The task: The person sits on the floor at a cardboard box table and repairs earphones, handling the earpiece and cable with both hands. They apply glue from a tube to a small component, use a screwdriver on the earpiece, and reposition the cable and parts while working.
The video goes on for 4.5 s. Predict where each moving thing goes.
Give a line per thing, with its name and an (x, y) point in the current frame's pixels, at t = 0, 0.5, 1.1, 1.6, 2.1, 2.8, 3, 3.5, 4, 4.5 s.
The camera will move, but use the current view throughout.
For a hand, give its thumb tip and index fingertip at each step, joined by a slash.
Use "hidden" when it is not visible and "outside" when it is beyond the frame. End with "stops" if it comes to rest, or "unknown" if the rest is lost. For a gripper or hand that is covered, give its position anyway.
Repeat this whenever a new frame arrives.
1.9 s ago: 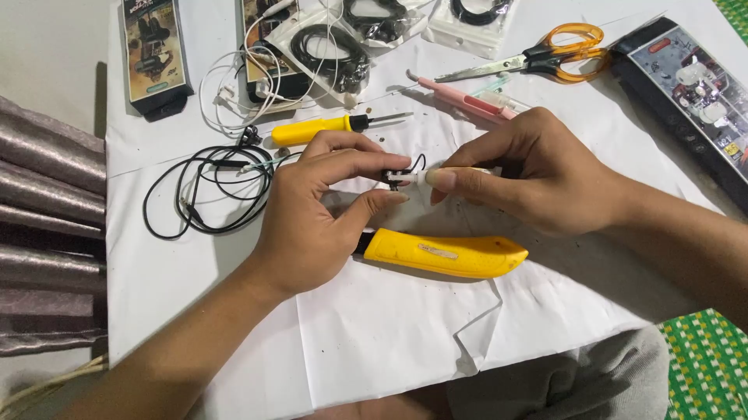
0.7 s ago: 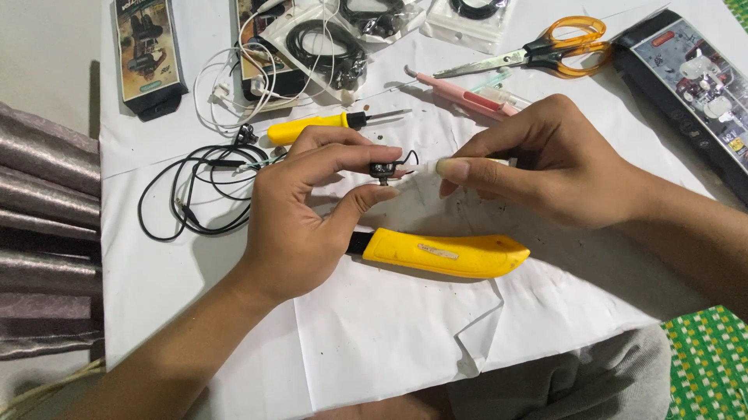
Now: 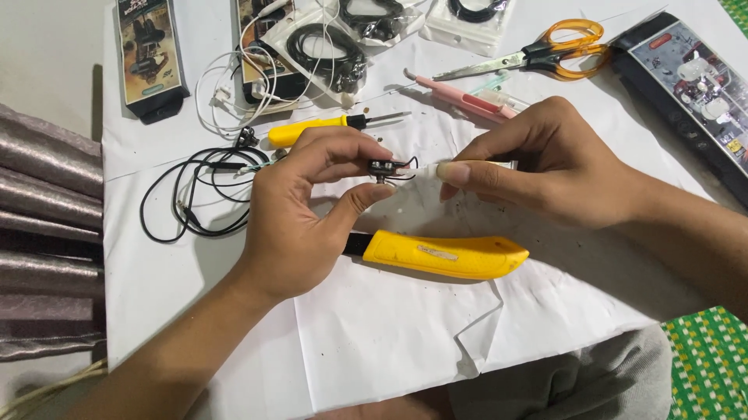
left hand: (385, 195)/(385, 155) (392, 200)/(393, 165) (400, 202)/(400, 170) (396, 200)/(395, 167) (386, 197)/(387, 161) (385, 195)/(385, 160) (379, 197)/(390, 163) (388, 198)/(395, 165) stops
right hand: (459, 183)/(449, 195) (455, 184)/(445, 198) (455, 183)/(446, 200) (459, 183)/(449, 198) (462, 181)/(451, 196) (457, 188)/(447, 212) (455, 190)/(451, 216) (447, 192)/(441, 215) (452, 183)/(443, 205) (450, 180)/(441, 199)

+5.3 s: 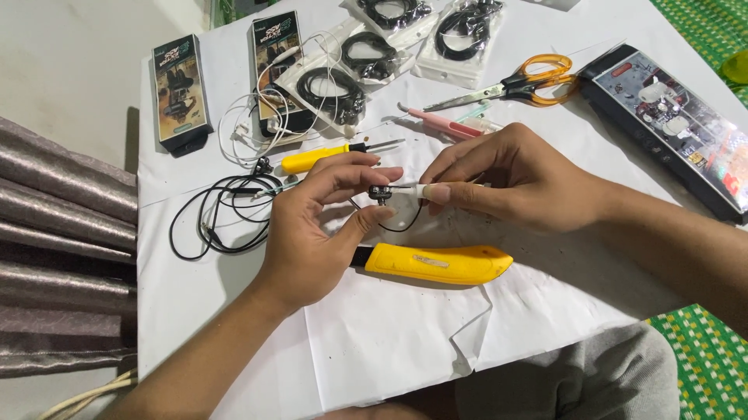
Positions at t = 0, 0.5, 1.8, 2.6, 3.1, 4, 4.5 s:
left hand: (391, 218)/(387, 187) (393, 222)/(389, 192) (395, 219)/(391, 190) (392, 222)/(394, 186) (394, 221)/(399, 193) (390, 211)/(378, 150) (391, 209)/(379, 151)

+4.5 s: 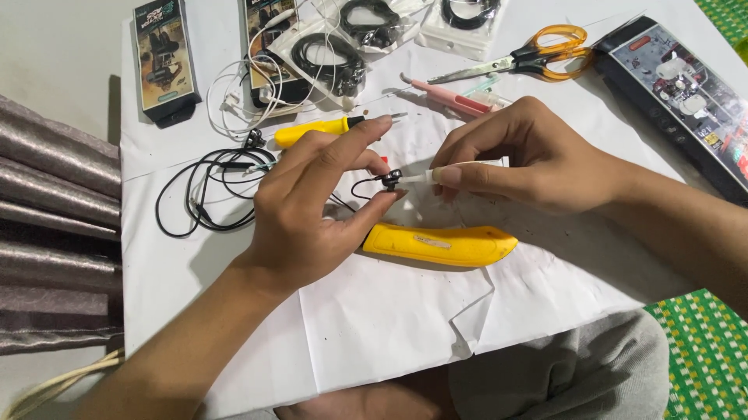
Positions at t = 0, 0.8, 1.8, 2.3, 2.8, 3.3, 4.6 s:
left hand: (391, 186)/(381, 121) (398, 182)/(377, 118) (395, 179)/(374, 121) (391, 180)/(364, 113) (395, 184)/(363, 111) (392, 182)/(362, 110) (386, 183)/(342, 112)

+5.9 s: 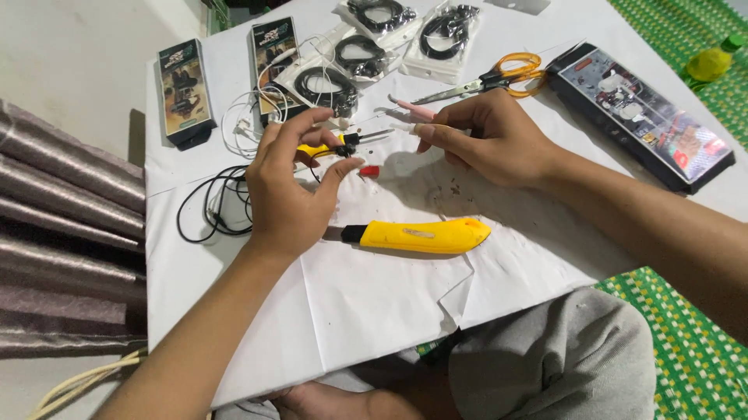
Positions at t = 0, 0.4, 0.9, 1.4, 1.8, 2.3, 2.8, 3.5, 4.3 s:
black wired earphone: (346, 150) (352, 163) (359, 179) (374, 198) (368, 197) (365, 194) (343, 176) (356, 185) (367, 199)
small glue tube: (435, 129) (440, 129) (439, 139) stops
left hand: (354, 163)/(328, 110) (352, 146)/(322, 106) (372, 193)/(350, 143) (385, 214)/(373, 161) (378, 209)/(366, 155) (374, 209)/(361, 154) (362, 189)/(331, 136) (365, 194)/(350, 153) (370, 212)/(362, 162)

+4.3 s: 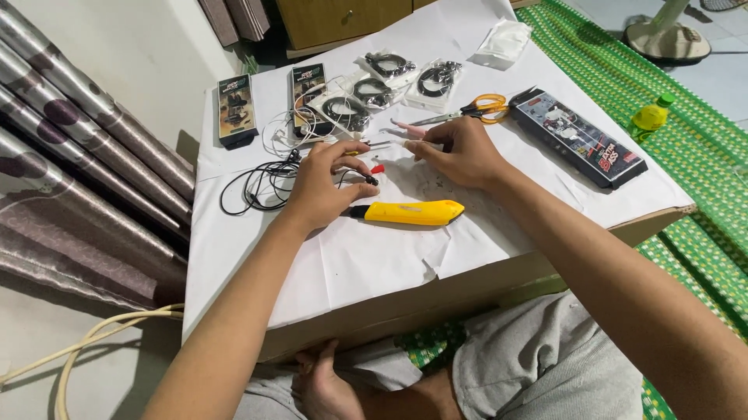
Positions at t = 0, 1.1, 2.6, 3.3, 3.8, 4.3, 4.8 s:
small glue tube: (424, 145) (421, 146) (416, 154) stops
red glue cap: (378, 169) (378, 169) (370, 154) (372, 156) (378, 153) stops
left hand: (374, 191)/(371, 153) (373, 164)/(373, 160) (366, 138)/(374, 156) (371, 139)/(374, 154) (385, 152)/(381, 141) (371, 140)/(371, 163) (379, 147)/(378, 152)
right hand: (415, 145)/(418, 154) (409, 149)/(412, 155) (403, 159)/(402, 165) stops

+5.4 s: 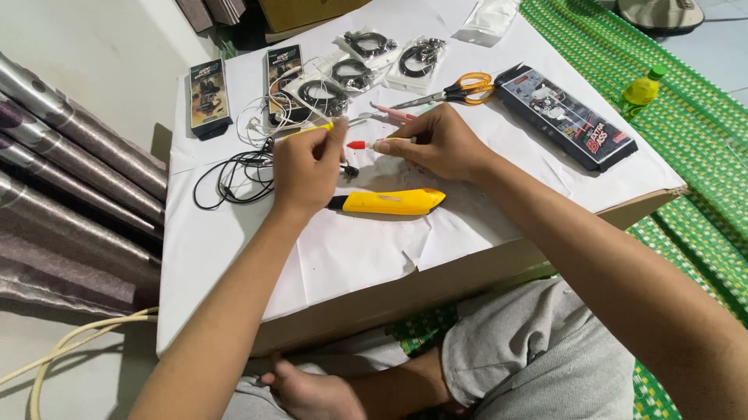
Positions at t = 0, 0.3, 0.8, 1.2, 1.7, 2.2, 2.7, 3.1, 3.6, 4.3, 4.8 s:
black wired earphone: (351, 171) (352, 163) (353, 172) (355, 172) (347, 174) (347, 170) (336, 150) (340, 160) (342, 170) (344, 144) (339, 140)
small glue tube: (395, 142) (393, 145) (395, 146) (393, 156) (388, 164) (385, 146) (382, 101) (393, 110) (396, 116) (389, 140) (389, 152)
red glue cap: (356, 145) (359, 149) (361, 145) (359, 153) (349, 160) (342, 144) (341, 91) (355, 103) (358, 113) (358, 136) (356, 142)
left hand: (343, 118)/(343, 164) (354, 128)/(355, 164) (354, 131)/(358, 153) (358, 139)/(357, 161) (344, 141)/(347, 175) (339, 129)/(341, 161) (344, 85)/(349, 90) (329, 118)/(331, 104) (328, 166)/(329, 164) (329, 148)/(330, 145) (325, 139)/(326, 140)
right hand: (384, 148)/(383, 145) (385, 151)/(383, 143) (384, 154)/(383, 149) (382, 161)/(381, 159) (377, 173)/(380, 171) (369, 149)/(376, 153) (373, 98)/(378, 110) (382, 108)/(392, 121) (388, 111)/(392, 122) (389, 136)/(385, 129) (390, 120)/(389, 112)

